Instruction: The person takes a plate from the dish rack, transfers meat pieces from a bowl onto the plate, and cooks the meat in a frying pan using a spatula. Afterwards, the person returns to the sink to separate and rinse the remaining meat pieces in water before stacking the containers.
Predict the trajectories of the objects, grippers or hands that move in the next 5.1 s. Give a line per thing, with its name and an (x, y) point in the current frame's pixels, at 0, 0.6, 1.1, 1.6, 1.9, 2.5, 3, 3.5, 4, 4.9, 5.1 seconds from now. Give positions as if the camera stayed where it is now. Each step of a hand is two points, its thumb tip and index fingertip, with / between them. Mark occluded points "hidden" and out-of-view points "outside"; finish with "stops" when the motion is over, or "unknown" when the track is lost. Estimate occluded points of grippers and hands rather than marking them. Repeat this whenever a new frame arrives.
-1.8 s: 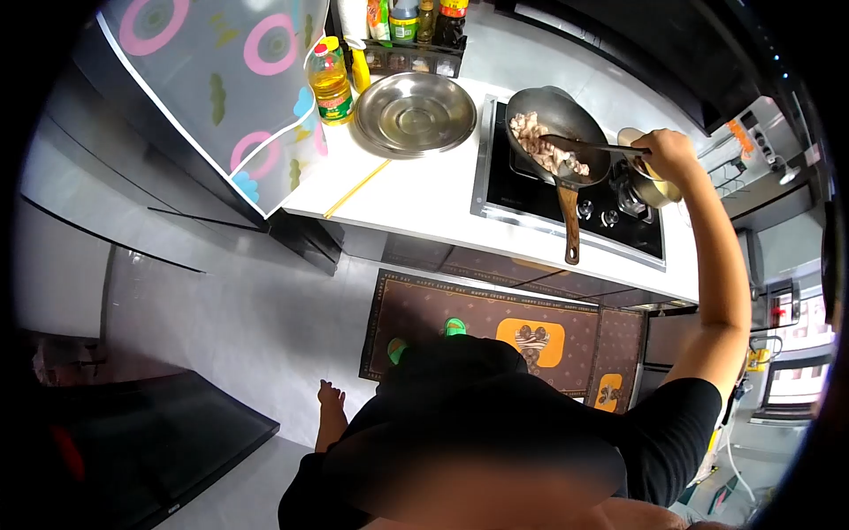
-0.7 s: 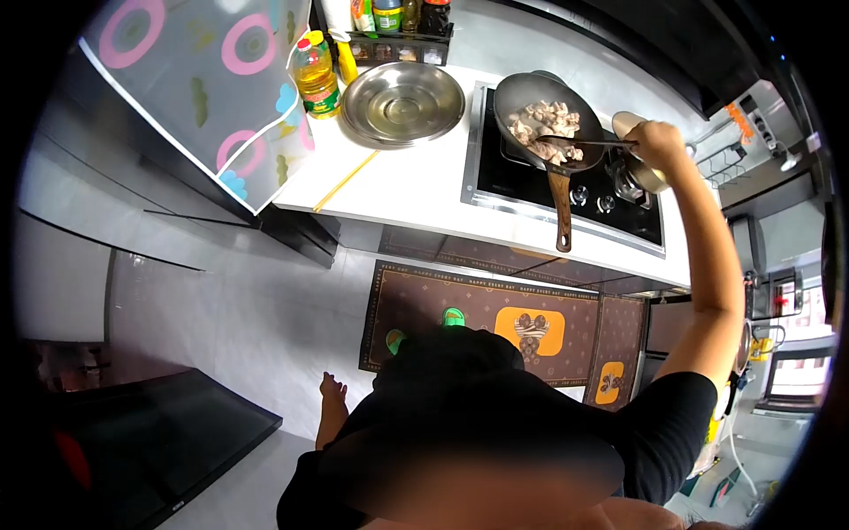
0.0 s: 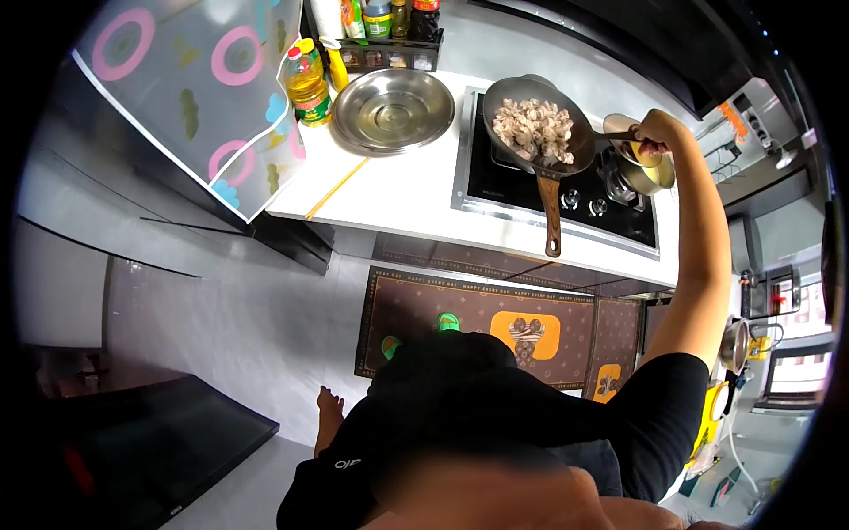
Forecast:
dark wooden spatula: (610, 135) (562, 128) (550, 132) (554, 138) (586, 161) (614, 143) (564, 122) (568, 142) (557, 105) (572, 130) (614, 131)
left hand: (321, 382)/(329, 384) (322, 391)/(329, 393) (363, 267)/(373, 258) (490, 469)/(521, 482) (490, 463)/(524, 481) (325, 340)/(328, 345) (330, 395)/(331, 395) (335, 362)/(337, 363) (335, 388)/(335, 391) (332, 370)/(334, 373) (335, 377)/(336, 380)
right hand: (639, 137)/(642, 144) (615, 144)/(606, 131) (600, 138)/(594, 133) (600, 155)/(590, 148) (642, 157)/(629, 153) (641, 139)/(641, 147) (599, 139)/(593, 126) (626, 140)/(614, 133) (597, 113)/(590, 109) (620, 135)/(617, 136) (643, 130)/(646, 138)

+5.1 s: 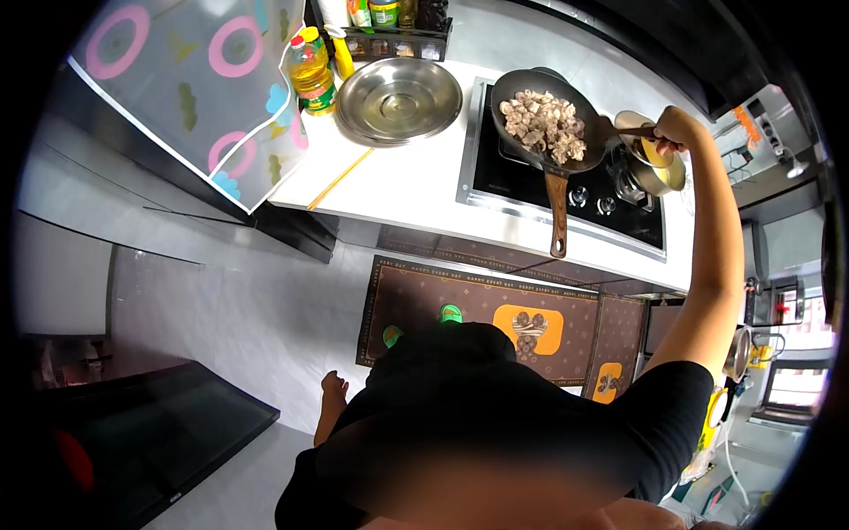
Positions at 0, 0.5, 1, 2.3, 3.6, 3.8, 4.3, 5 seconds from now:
dark wooden spatula: (626, 131) (579, 120) (573, 143) (584, 130) (565, 143) (564, 150) (591, 177) hidden
left hand: (336, 368)/(337, 371) (332, 378)/(332, 383) (335, 357)/(336, 355) (334, 371)/(335, 372) (341, 376)/(341, 374) (332, 355)/(333, 354) (401, 326)/(403, 330) (685, 307)/(683, 308)
right hand: (656, 131)/(659, 140) (614, 139)/(608, 128) (633, 138)/(619, 134) (628, 137)/(629, 138) (607, 193)/(601, 177) (578, 201)/(591, 178) (643, 339)/(646, 332) (699, 395)/(696, 395)

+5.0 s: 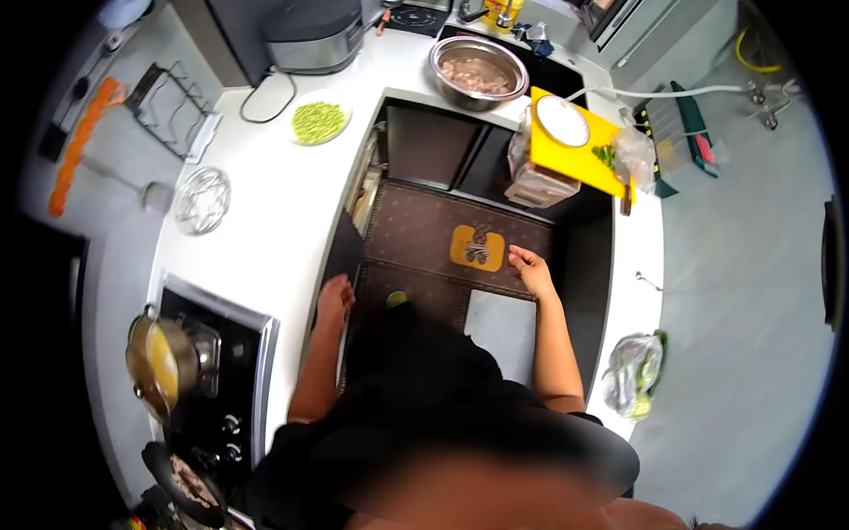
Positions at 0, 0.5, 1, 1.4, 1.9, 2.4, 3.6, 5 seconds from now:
white ribbed plate with dark rim: (562, 121) (562, 121) (562, 121) (560, 118) (565, 92) (434, 21) (423, 16) (448, 6)
handful of pale meat pieces: (474, 74) (474, 74) (474, 74) (474, 74) (474, 74) (474, 74) (467, 75) (491, 55)
left hand: (344, 281)/(347, 277) (437, 121)/(437, 121) (542, 114)/(529, 111) (544, 118)/(532, 111) (540, 80)/(536, 82) (398, 22)/(394, 28) (395, 19)/(394, 23) (434, 9)/(428, 4)
right hand: (511, 255)/(511, 249) (478, 85)/(476, 70) (475, 87)/(471, 66) (481, 81)/(472, 68) (516, 37)/(502, 35) (468, 86)/(470, 64) (470, 77)/(469, 68) (490, 57)/(493, 49)

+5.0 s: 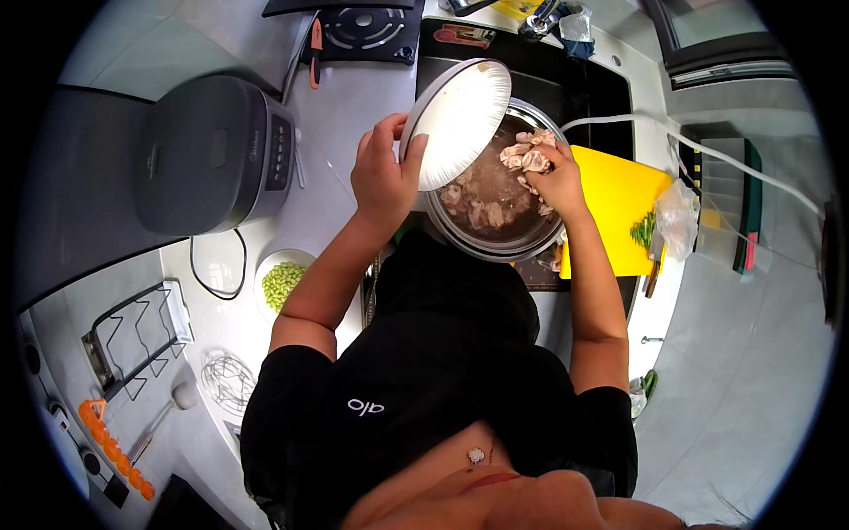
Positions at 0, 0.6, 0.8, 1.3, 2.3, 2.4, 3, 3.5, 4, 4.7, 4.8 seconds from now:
white ribbed plate with dark rim: (456, 123) (470, 143) (455, 138) (410, 109) (411, 120) (414, 123) (480, 154) (436, 136) (382, 126) (393, 124) (393, 125)
handful of pale meat pieces: (529, 155) (472, 147) (464, 139) (424, 107) (425, 119) (426, 122) hidden hidden hidden hidden hidden
left hand: (425, 138)/(405, 118) (419, 146)/(420, 144) (393, 146)/(399, 142) (341, 137)/(350, 127) (349, 139)/(355, 136) (352, 140)/(358, 136) (423, 150)/(433, 149) (367, 146)/(381, 141) (310, 152)/(328, 141) (324, 145)/(343, 138) (324, 145)/(343, 138)
right hand: (529, 171)/(533, 148) (485, 162)/(486, 126) (540, 148)/(541, 132) (462, 223)/(477, 173) (504, 186)/(504, 172) (502, 185)/(502, 170) (457, 167)/(453, 124) (512, 155)/(520, 143) (449, 196)/(448, 162) (462, 224)/(448, 199) (463, 226)/(451, 205)

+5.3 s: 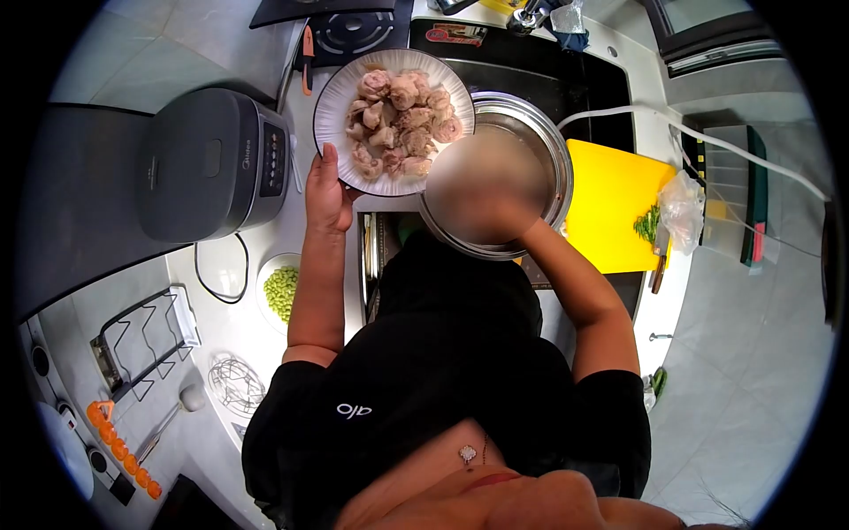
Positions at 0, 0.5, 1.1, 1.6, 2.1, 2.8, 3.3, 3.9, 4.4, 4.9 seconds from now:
white ribbed plate with dark rim: (394, 123) (394, 124) (397, 129) (464, 144) (466, 139) (410, 110) (410, 113) (410, 117) (422, 131) (491, 161)
left hand: (327, 144)/(344, 136) (330, 146)/(347, 139) (336, 148)/(351, 142) (410, 146)/(422, 145) (404, 140)/(417, 140) (339, 129)/(361, 122) (342, 132)/(363, 123) (346, 136)/(365, 130) (363, 143)/(377, 142) (440, 152)/(451, 150)
right hand: (480, 230)/(471, 206) (487, 204)/(478, 186) (503, 177)/(505, 147) (473, 159)/(457, 128) (552, 137)/(546, 127) (456, 212)/(464, 183) (466, 224)/(457, 197) (499, 192)/(487, 167) (510, 134)/(513, 99) (469, 143)/(463, 103)

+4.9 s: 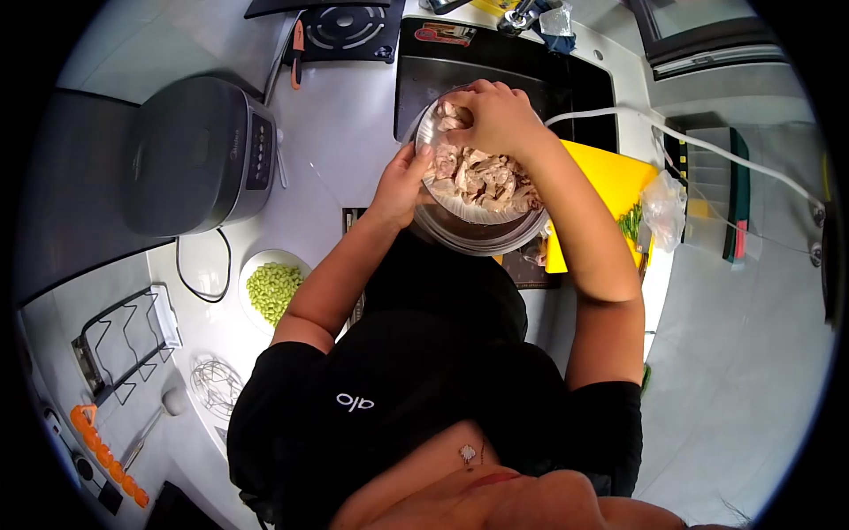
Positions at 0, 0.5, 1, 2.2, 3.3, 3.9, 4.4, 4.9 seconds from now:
white ribbed plate with dark rim: (479, 156) (486, 145) (446, 133) (400, 112) (438, 141) (422, 135) (398, 123) (398, 122)
left hand: (429, 146)/(439, 145) (427, 137)/(438, 135) (375, 132)/(393, 130) (328, 123)/(347, 116) (374, 144)/(389, 141) (350, 141)/(370, 133) (326, 136)/(348, 126) (326, 136)/(345, 125)
right hand: (458, 138)/(453, 99) (507, 78)/(502, 69) (527, 145)/(523, 138) (435, 202)/(432, 196) (480, 119)/(472, 86) (509, 142)/(503, 130) (436, 204)/(445, 193) (469, 176)/(459, 182)

